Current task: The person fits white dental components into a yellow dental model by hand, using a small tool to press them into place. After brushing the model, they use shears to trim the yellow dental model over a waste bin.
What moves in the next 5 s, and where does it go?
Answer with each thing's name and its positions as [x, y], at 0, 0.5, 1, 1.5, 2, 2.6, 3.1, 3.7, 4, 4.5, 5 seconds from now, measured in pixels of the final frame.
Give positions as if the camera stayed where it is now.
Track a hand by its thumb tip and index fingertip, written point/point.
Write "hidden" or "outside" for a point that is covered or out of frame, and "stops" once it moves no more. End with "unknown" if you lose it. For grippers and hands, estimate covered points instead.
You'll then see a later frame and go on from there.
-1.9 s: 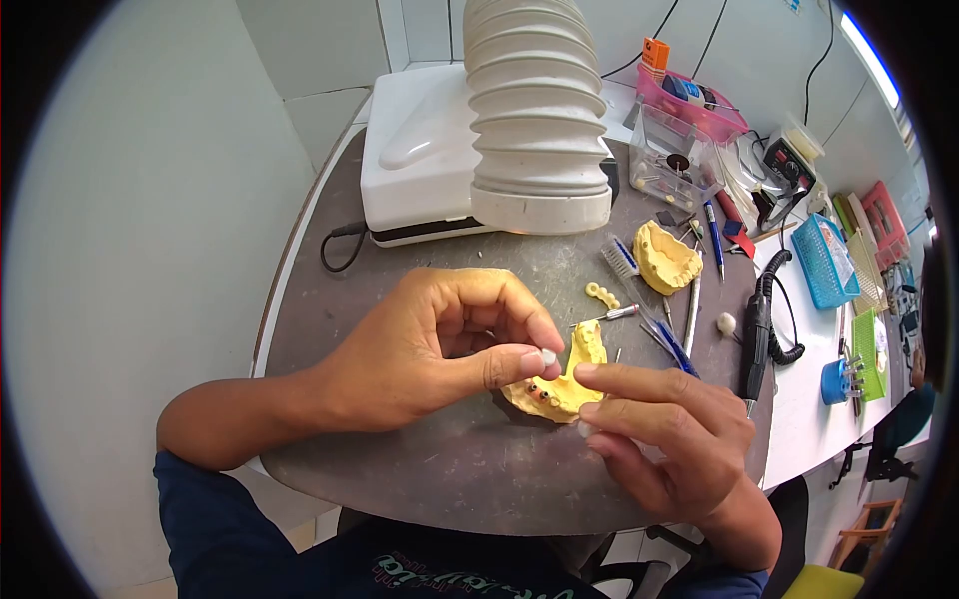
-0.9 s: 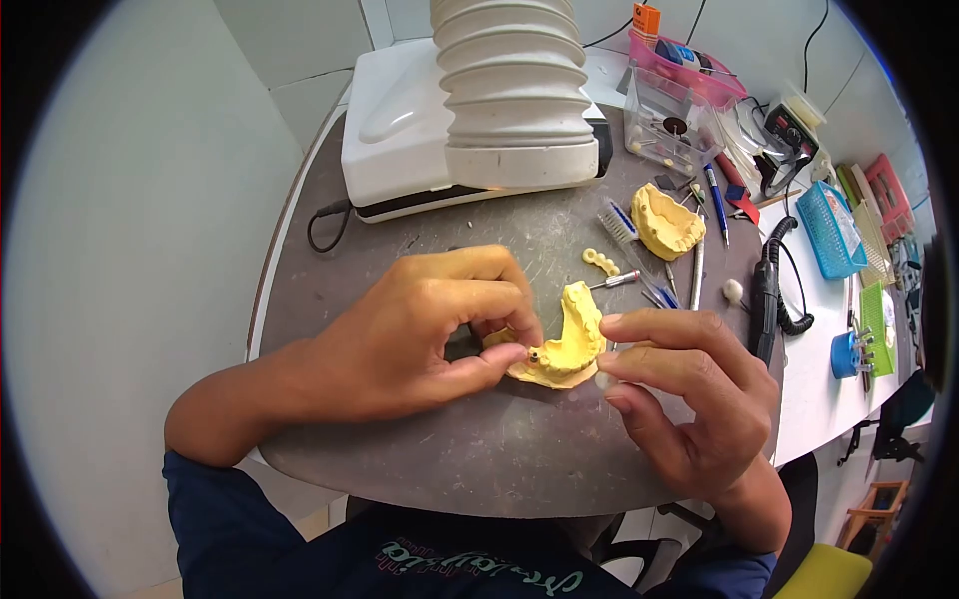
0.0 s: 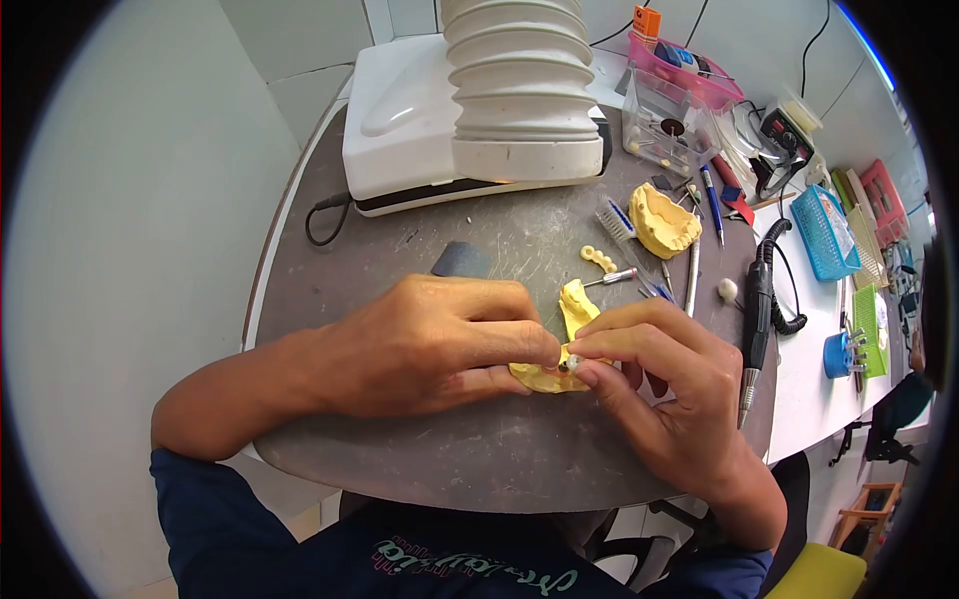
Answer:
yellow horseshoe-shaped dental model: [566, 341] [560, 347] [564, 339] [566, 328] [573, 354] [549, 359] [559, 365] [564, 358] [564, 358] [561, 367] [553, 369]
small white dental crown: [528, 355] [528, 355] [528, 355] [555, 331] [546, 357] [535, 390] stops
small white dental crown: [572, 362] [559, 370] [566, 334] [569, 331] [554, 382] stops
blue-handled toothbrush: [643, 276] [643, 276] [643, 276] [643, 276] [643, 276] [643, 276] [643, 276] [643, 276] [643, 276] [681, 287] [632, 395]
left hand: [513, 392]/[552, 359] [518, 397]/[548, 357] [532, 373]/[566, 308] [531, 369]/[558, 327] [514, 404]/[554, 386] [513, 409]/[531, 367] [517, 409]/[538, 361] [525, 323]/[481, 329] [528, 360]/[537, 285] [520, 405]/[588, 315] [537, 429]/[571, 322]
right hand: [586, 365]/[585, 346] [573, 381]/[578, 355] [582, 368]/[597, 314] [579, 367]/[599, 311] [701, 278]/[714, 259] [572, 385]/[570, 367] [567, 396]/[564, 350] [665, 331]/[678, 322] [756, 311]/[759, 306] [718, 328]/[717, 299] [667, 452]/[646, 399]

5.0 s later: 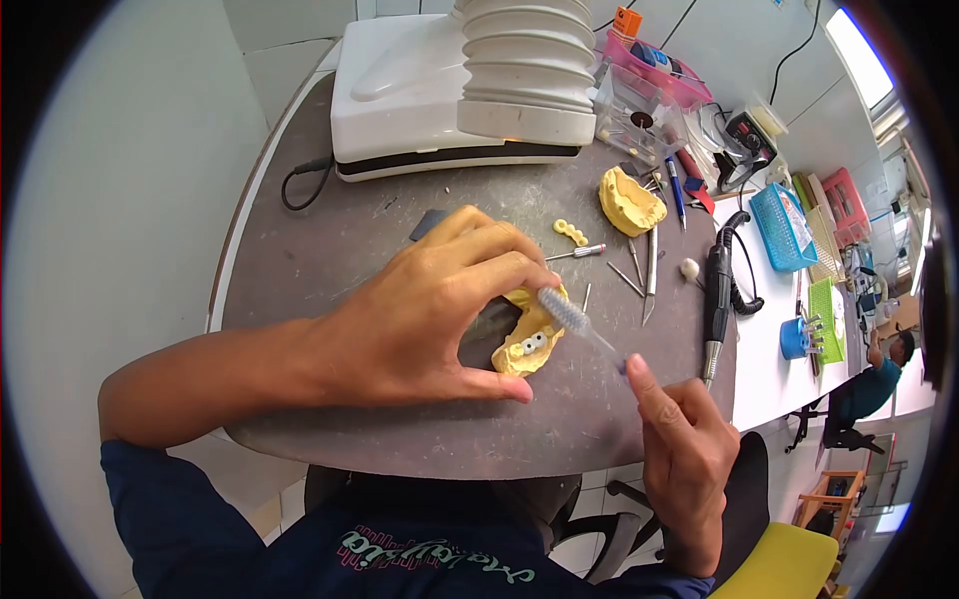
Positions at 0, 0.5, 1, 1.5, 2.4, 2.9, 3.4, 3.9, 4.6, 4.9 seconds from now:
yellow horseshoe-shaped dental model: [535, 329] [537, 323] [542, 321] [540, 314] [533, 309] [543, 315] [543, 321] [511, 334] [466, 321] [437, 316]
small white dental crown: [529, 346] [529, 346] [529, 346] [529, 346] [527, 345] [569, 349] [602, 351] stops
blue-handled toothbrush: [611, 353] [619, 389] [665, 315] [596, 301] stops
left hand: [519, 390]/[552, 284] [517, 386]/[550, 279] [518, 397]/[564, 265] [480, 292]/[531, 217] [514, 376]/[546, 251] [508, 375]/[546, 254] [497, 373]/[558, 277] [508, 384]/[545, 296] [491, 285]/[476, 273] [479, 252]/[447, 288]
right hand: [641, 415]/[623, 359] [656, 424]/[638, 386] [688, 352]/[689, 306] [620, 342]/[617, 308] [570, 350]/[556, 324] [603, 312]/[603, 297] [615, 359]/[616, 341] [623, 403]/[640, 379] [762, 436]/[762, 433] [820, 395]/[818, 390]

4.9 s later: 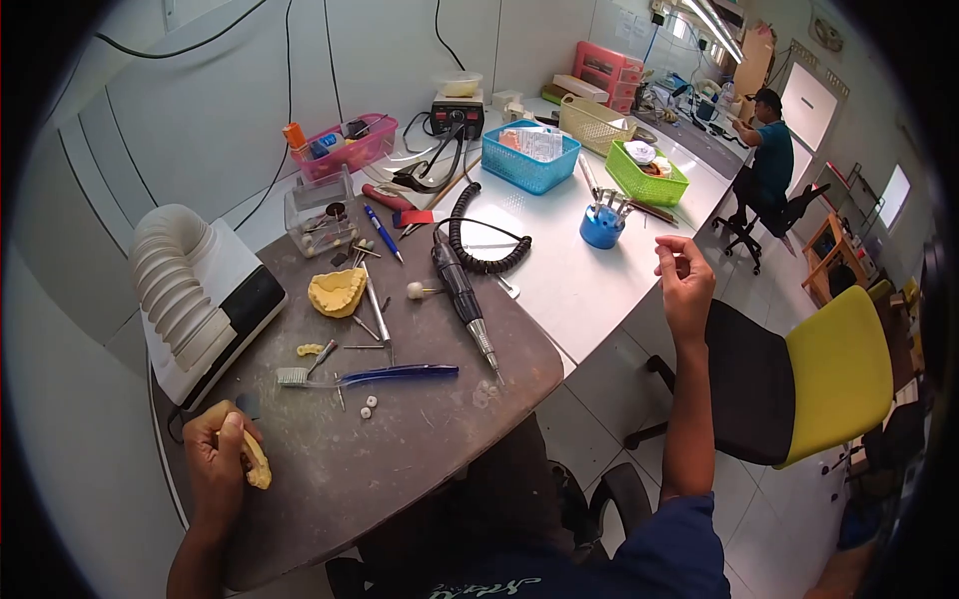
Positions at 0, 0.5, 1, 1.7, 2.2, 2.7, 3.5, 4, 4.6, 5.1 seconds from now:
yellow horseshoe-shaped dental model: [253, 457] [278, 440] [290, 447] [268, 440] [268, 440] [268, 440] [268, 440] [284, 440] [281, 442] [279, 430]
left hand: [237, 415]/[246, 440] [280, 426]/[277, 419] [294, 453]/[268, 407] [218, 547]/[231, 551] [209, 569]/[229, 563] [203, 546]/[218, 543] [276, 449]/[222, 418] [320, 445]/[254, 397] [315, 444]/[254, 399] [312, 435]/[262, 395]
right hand: [663, 240]/[659, 238] [663, 219]/[657, 214] [651, 263]/[678, 249] [659, 268]/[671, 257] [663, 271]/[673, 259] [658, 271]/[672, 259] [653, 253]/[665, 243] [663, 265]/[668, 257] [649, 269]/[663, 272] [639, 284]/[656, 289]

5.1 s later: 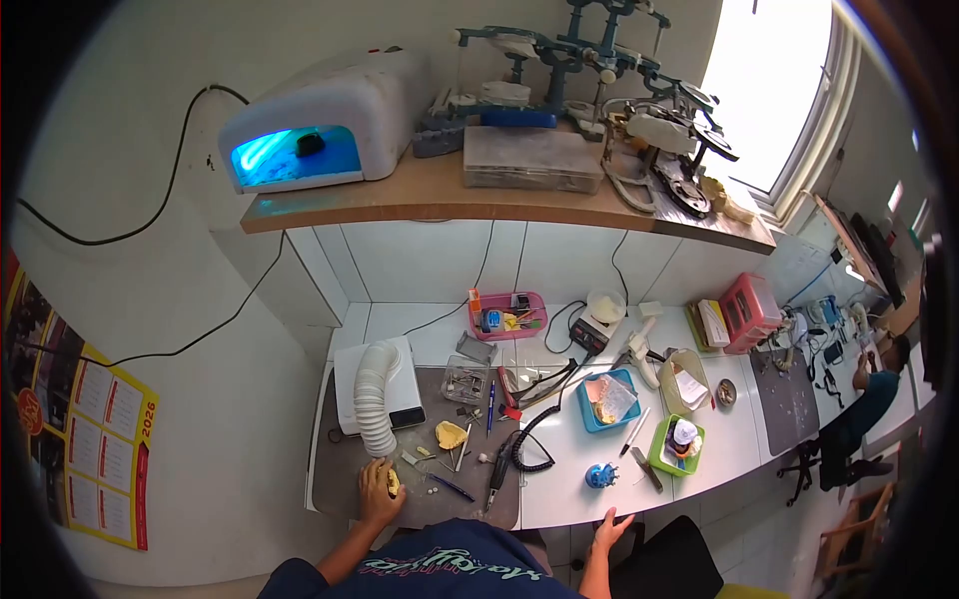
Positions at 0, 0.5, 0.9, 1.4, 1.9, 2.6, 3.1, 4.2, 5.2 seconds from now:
red-handled cutting pliers: hidden [710, 389] [710, 389] [710, 389] [710, 389] [710, 389] [710, 389] [702, 387] [721, 419]
black office chair with armrests: [435, 562] [435, 562] [435, 562] [435, 562] [435, 562] [435, 562] [435, 562] [435, 562] [425, 592]
left hand: [404, 486]/[392, 460] [405, 482]/[395, 459] [402, 479]/[377, 456] [388, 477]/[373, 462] [436, 455]/[416, 440] [545, 502]/[539, 504] [530, 525]/[532, 522] [514, 586]/[511, 587] [369, 545]/[365, 549]
right hand: [613, 503]/[630, 507] [609, 503]/[631, 510] [605, 507]/[631, 511] [595, 574]/[597, 577] [614, 532]/[616, 532] [754, 461]/[765, 455] [751, 444]/[764, 441] [691, 407]/[700, 389] [712, 429]/[721, 415]

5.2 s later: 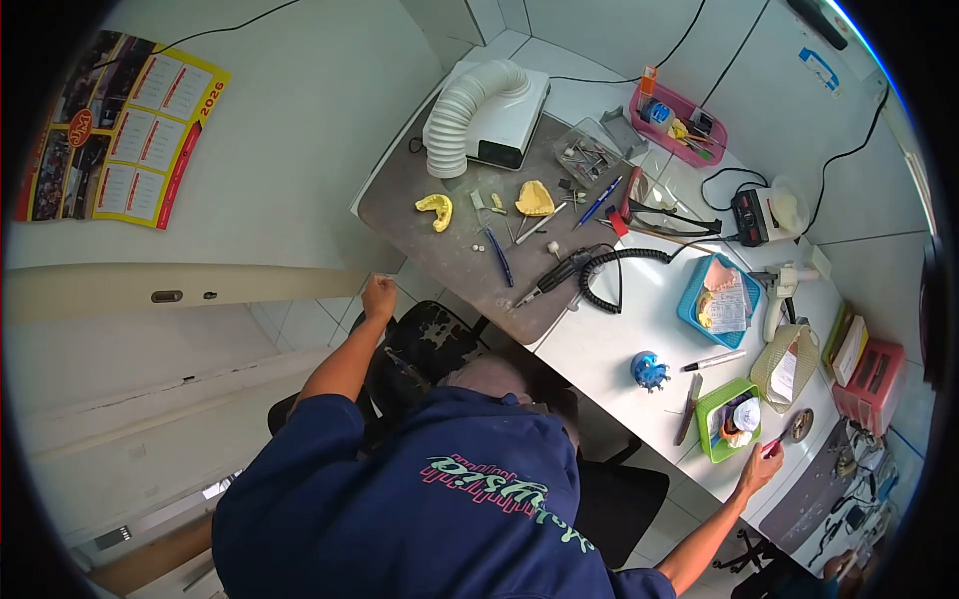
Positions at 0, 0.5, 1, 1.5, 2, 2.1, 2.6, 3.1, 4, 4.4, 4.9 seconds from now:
yellow horseshoe-shaped dental model: [436, 208] [436, 208] [436, 208] [436, 208] [436, 208] [436, 208] [436, 208] [436, 208] [436, 208] [439, 209] [407, 219]
red-handled cutting pliers: [775, 445] [569, 472] [527, 472] [496, 471] [513, 472] [512, 470] [614, 413] hidden hidden hidden hidden
blue plastic waste bin: hidden hidden hidden hidden hidden [657, 413] [657, 413] [643, 395] [626, 373] [572, 336] [571, 329]
black office chair with armrests: [412, 352] [412, 352] [365, 330] [434, 390] [457, 385] [452, 384] [446, 378] stops
left hand: [390, 275]/[386, 278] [383, 303]/[362, 286] [377, 322]/[378, 315] [406, 309]/[394, 296] [422, 299]/[421, 296] [421, 298]/[421, 296] [408, 268]/[398, 252] [372, 187]/[368, 162] [427, 213]/[419, 190] [446, 227]/[426, 192] [420, 233]/[399, 210]
right hand: [761, 443]/[779, 441] [571, 461]/[572, 464] [496, 459]/[489, 458] [503, 462]/[496, 467] [517, 466]/[513, 468] [517, 464]/[514, 466] [607, 416]/[611, 416] [671, 379]/[684, 386] [605, 353]/[614, 356] [548, 339]/[555, 335] [537, 333]/[547, 326]

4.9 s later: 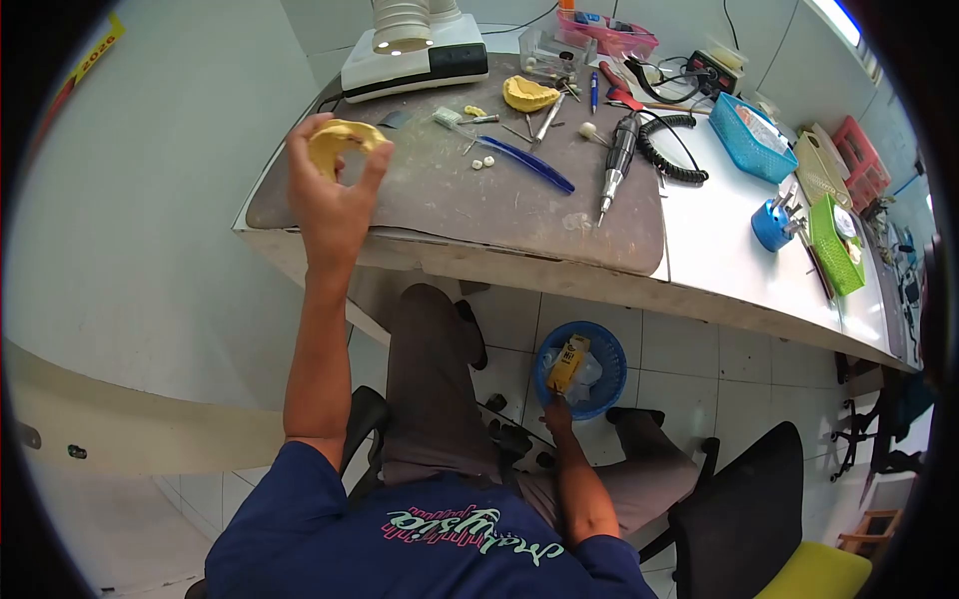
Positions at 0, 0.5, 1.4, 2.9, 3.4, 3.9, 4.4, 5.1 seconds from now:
yellow horseshoe-shaped dental model: [345, 139] [534, 379] [547, 369] [533, 372] [535, 374] [539, 379] stops
red-handled cutting pliers: hidden [565, 395] [582, 431] [546, 410] [550, 412] stops
left hand: [377, 141]/[331, 119] [537, 376]/[532, 357] [557, 371]/[561, 365] [544, 369]/[545, 370] [544, 370]/[548, 371] [547, 376]/[551, 376] [548, 381]/[551, 379] [548, 385]/[551, 384]
right hand: [544, 398]/[550, 384] [575, 389]/[559, 380] [598, 425]/[583, 403] [543, 414]/[549, 400] [545, 420]/[559, 393] [553, 416]/[565, 396] stops

